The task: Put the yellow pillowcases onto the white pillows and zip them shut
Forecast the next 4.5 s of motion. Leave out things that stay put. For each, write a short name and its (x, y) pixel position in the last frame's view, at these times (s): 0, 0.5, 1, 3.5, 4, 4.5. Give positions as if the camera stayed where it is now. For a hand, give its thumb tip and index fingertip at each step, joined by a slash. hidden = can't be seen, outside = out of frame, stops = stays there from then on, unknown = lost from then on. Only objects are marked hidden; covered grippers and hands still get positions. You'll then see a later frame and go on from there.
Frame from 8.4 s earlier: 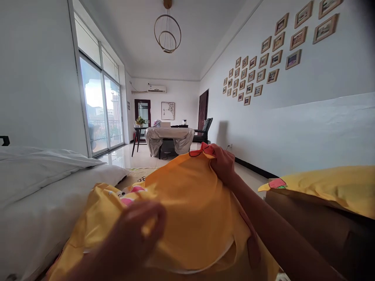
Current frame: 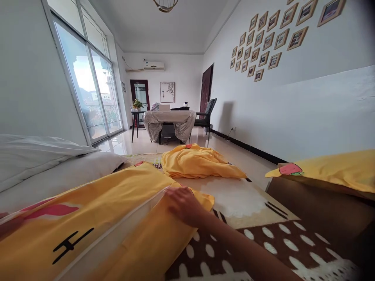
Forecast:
pillow in yellow cartoon pillowcase: (103, 226) (105, 227) (121, 214) (127, 208) stops
right hand: (170, 210)/(164, 196) (165, 224)/(173, 216) (187, 241)/(192, 239) (200, 208)/(194, 205) unknown

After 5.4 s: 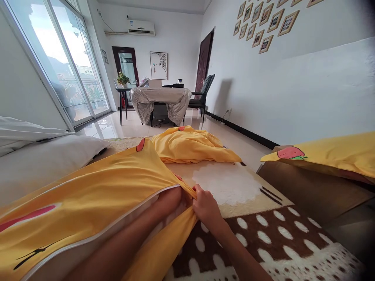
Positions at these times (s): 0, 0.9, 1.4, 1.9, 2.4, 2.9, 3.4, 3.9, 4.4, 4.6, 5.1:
right hand: (198, 200)/(192, 195) (196, 199)/(192, 196) (188, 192)/(189, 190) (197, 198)/(192, 190) (196, 198)/(189, 193) (195, 197)/(189, 190) (193, 198)/(190, 192) (190, 191)/(189, 187) (190, 191)/(190, 191) (189, 190)/(189, 189) (188, 187)/(186, 183)

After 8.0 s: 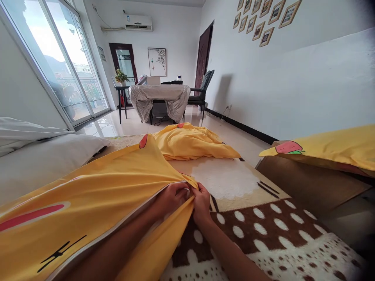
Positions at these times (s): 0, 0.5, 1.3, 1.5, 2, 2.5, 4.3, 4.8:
left hand: (188, 191)/(192, 195) (188, 191)/(189, 198) (188, 193)/(188, 201) (185, 193)/(189, 200) (186, 191)/(189, 196) (185, 191)/(190, 188) (185, 187)/(187, 181) (181, 178)/(192, 183)
right hand: (189, 185)/(189, 183) (188, 185)/(189, 183) (189, 186)/(190, 183) (190, 187)/(190, 183) (190, 186)/(189, 183) (189, 186)/(189, 184) (187, 186)/(190, 191) unknown

